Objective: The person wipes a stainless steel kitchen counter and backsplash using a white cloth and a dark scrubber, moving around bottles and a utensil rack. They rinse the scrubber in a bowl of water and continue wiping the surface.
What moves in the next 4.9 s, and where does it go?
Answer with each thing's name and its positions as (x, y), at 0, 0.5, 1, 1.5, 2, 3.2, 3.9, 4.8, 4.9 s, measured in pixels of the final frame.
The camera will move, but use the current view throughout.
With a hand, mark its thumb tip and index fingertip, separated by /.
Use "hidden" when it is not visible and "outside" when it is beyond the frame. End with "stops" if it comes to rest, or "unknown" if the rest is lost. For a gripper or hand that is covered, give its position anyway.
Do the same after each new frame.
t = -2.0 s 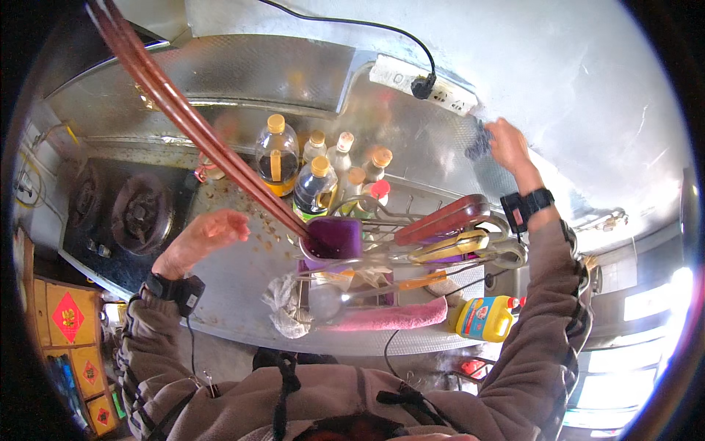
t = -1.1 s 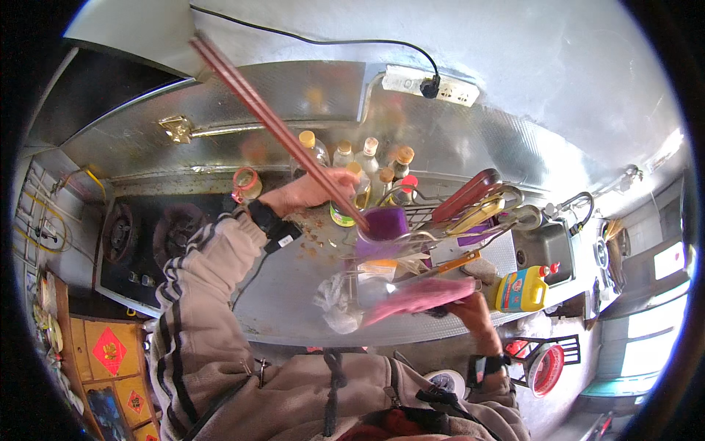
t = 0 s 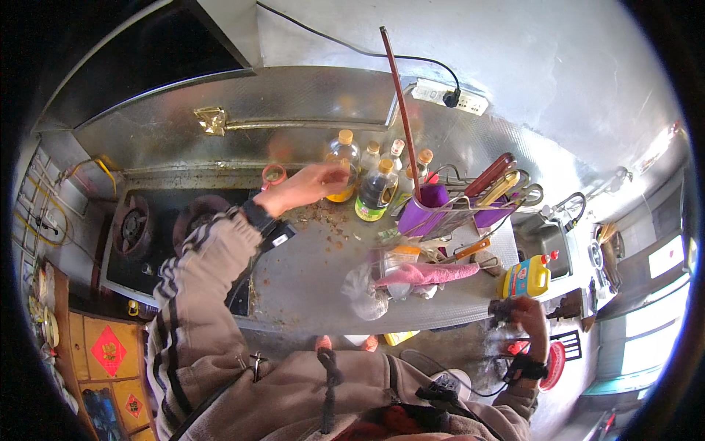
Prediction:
dark steel wool scrubber: (501, 311) (378, 225) (353, 88) (454, 76) (379, 73) hidden hidden (407, 110) (410, 108)
left hand: (343, 189)/(349, 176) (383, 199)/(398, 193) (364, 99)/(361, 76) (446, 81)/(459, 72) (363, 71)/(381, 65) (409, 90)/(422, 79) (418, 106)/(432, 101) (401, 105)/(418, 100) (401, 102)/(418, 98)
right hand: (511, 312)/(509, 307) (403, 227)/(400, 215) (448, 265)/(449, 249) (498, 300)/(502, 286) (487, 296)/(490, 283) (475, 313)/(475, 306) stops

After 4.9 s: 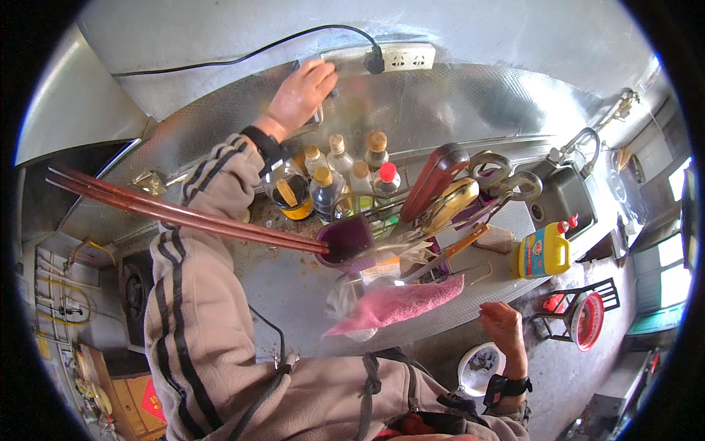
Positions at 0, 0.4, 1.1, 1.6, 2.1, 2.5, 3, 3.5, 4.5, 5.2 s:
dark steel wool scrubber: (332, 92) (320, 57) (258, 116) (200, 229) (222, 253) (228, 272) (217, 296) (213, 296) (215, 291) (222, 289)
thin white wiping cloth: hidden hidden hidden (448, 214) (486, 212) (497, 129) (395, 62) (417, 58) (439, 65) (396, 64)
left hand: (318, 89)/(335, 76) (320, 55)/(320, 42) (268, 126)/(268, 104) (212, 224)/(206, 207) (240, 247)/(231, 228) (235, 274)/(229, 260) (222, 300)/(213, 287) (217, 299)/(209, 287) (218, 294)/(211, 282) (227, 293)/(218, 280)
right hand: (483, 317)/(482, 308) (482, 322)/(482, 313) (477, 244)/(482, 229) (457, 223)/(458, 219) (493, 223)/(489, 214) (513, 139)/(503, 119) (399, 55)/(384, 49) (426, 49)/(415, 45) (448, 57)/(442, 54) (390, 49)/(376, 45)

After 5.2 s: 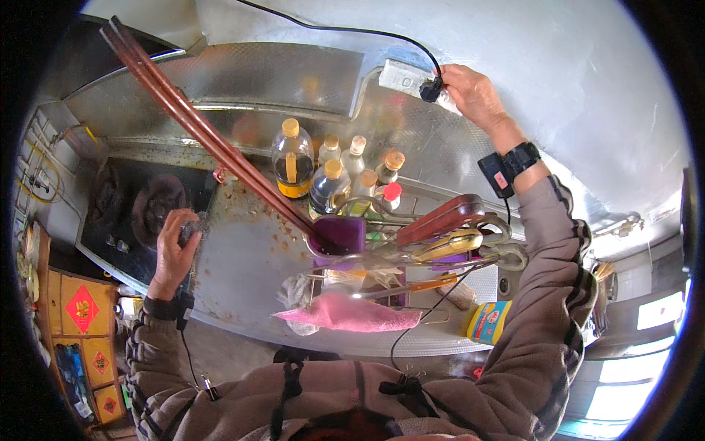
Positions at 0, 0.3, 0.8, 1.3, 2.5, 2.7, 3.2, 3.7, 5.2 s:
dark steel wool scrubber: (193, 230) (192, 233) (193, 227) (194, 236) (189, 246) (184, 249) (201, 225) (167, 226) (269, 335)
thin white wiping cloth: (447, 101) (457, 94) (474, 102) (480, 115) (451, 115) (485, 131) (536, 260) (324, 336) (292, 108)
left hand: (196, 236)/(193, 221) (195, 239)/(192, 224) (196, 235)/(194, 219) (196, 242)/(194, 227) (193, 253)/(190, 240) (189, 256)/(185, 243) (201, 227)/(201, 215) (171, 229)/(171, 217) (278, 129)/(287, 119)
right hand: (449, 86)/(439, 76) (453, 86)/(436, 73) (482, 97)/(469, 89) (493, 113)/(485, 105) (467, 119)/(459, 114) (498, 126)/(493, 121) (553, 255)/(557, 247) (346, 336)/(337, 325) (282, 351)/(288, 319)

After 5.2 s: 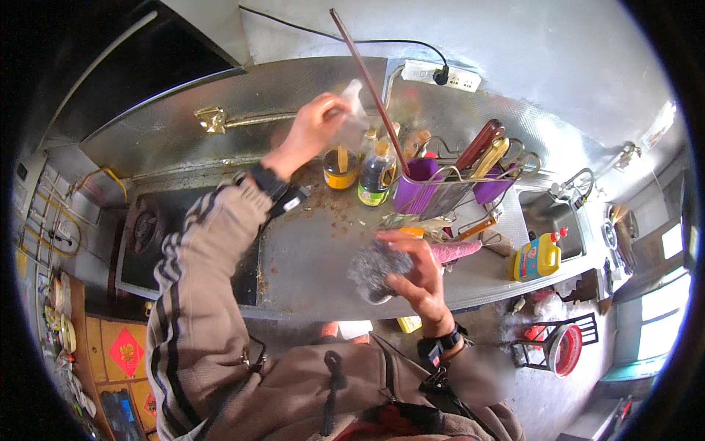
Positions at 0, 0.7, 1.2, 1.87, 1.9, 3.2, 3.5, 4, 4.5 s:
dark steel wool scrubber: (378, 268) (471, 282) (469, 277) (469, 278) (468, 278) (495, 290) (496, 288) (490, 282) (493, 292)
thin white wiping cloth: (352, 101) (426, 71) (437, 71) (437, 72) (436, 73) (414, 67) (422, 78) (426, 79) (422, 91)
left hand: (344, 118)/(349, 110) (404, 71)/(413, 64) (428, 73)/(433, 69) (434, 68)/(438, 67) (434, 68)/(438, 67) (398, 68)/(403, 63) (403, 80)/(414, 73) (408, 83)/(421, 70) (401, 101)/(415, 91)
right hand: (389, 281)/(394, 246) (473, 292)/(486, 273) (471, 283)/(484, 265) (470, 286)/(484, 269) (469, 286)/(483, 268) (495, 295)/(508, 284) (498, 294)/(510, 282) (491, 288)/(504, 275) (495, 296)/(509, 284)

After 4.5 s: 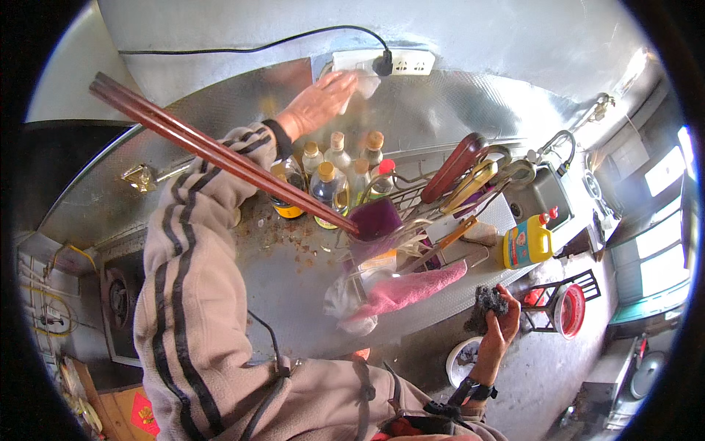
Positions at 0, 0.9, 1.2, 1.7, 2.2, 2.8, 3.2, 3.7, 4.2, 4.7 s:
dark steel wool scrubber: (486, 306) (481, 303) (475, 299) (480, 299) (475, 297) (486, 307) (493, 316) (495, 314) (500, 319) (505, 323)
thin white wiping cloth: (362, 85) (361, 72) (369, 71) (335, 52) (341, 55) (370, 75) (394, 106) (390, 69) (381, 78) (383, 81)
left hand: (339, 103)/(354, 86) (349, 65)/(368, 59) (357, 63)/(373, 52) (325, 68)/(328, 63) (332, 81)/(337, 70) (344, 91)/(361, 72) (363, 107)/(383, 92) (370, 63)/(385, 52) (380, 59)/(389, 51) (383, 61)/(387, 55)
right hand: (489, 311)/(503, 294) (484, 309)/(496, 290) (478, 305)/(490, 286) (483, 304)/(496, 286) (478, 301)/(490, 283) (488, 312)/(502, 295) (494, 322)/(508, 303) (493, 327)/(506, 311) (497, 331)/(511, 317) (501, 336)/(516, 321)

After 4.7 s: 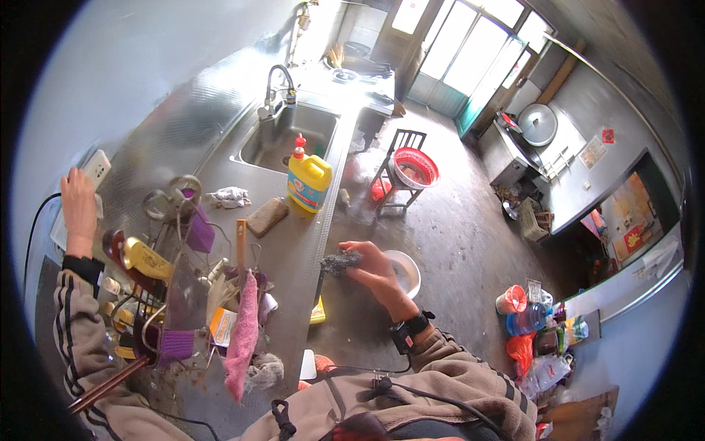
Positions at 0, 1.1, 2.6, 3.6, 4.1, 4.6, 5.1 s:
dark steel wool scrubber: (340, 262) (338, 269) (325, 272) (324, 269) (319, 269) (333, 266) (328, 270)
thin white wiping cloth: (98, 205) (83, 230) (70, 224) (88, 217) (71, 221) (81, 220) (92, 170)
left hand: (86, 191)/(86, 182) (73, 237)/(72, 216) (67, 233)/(61, 220) (86, 253)/(83, 226) (78, 247)/(62, 222) (84, 263)/(77, 233) (93, 208)/(90, 179)
right hand: (350, 273)/(347, 251) (343, 269)/(338, 250) (333, 272)/(327, 252) (329, 265)/(323, 247) (326, 267)/(318, 249) (339, 267)/(334, 248) (334, 269)/(329, 251)

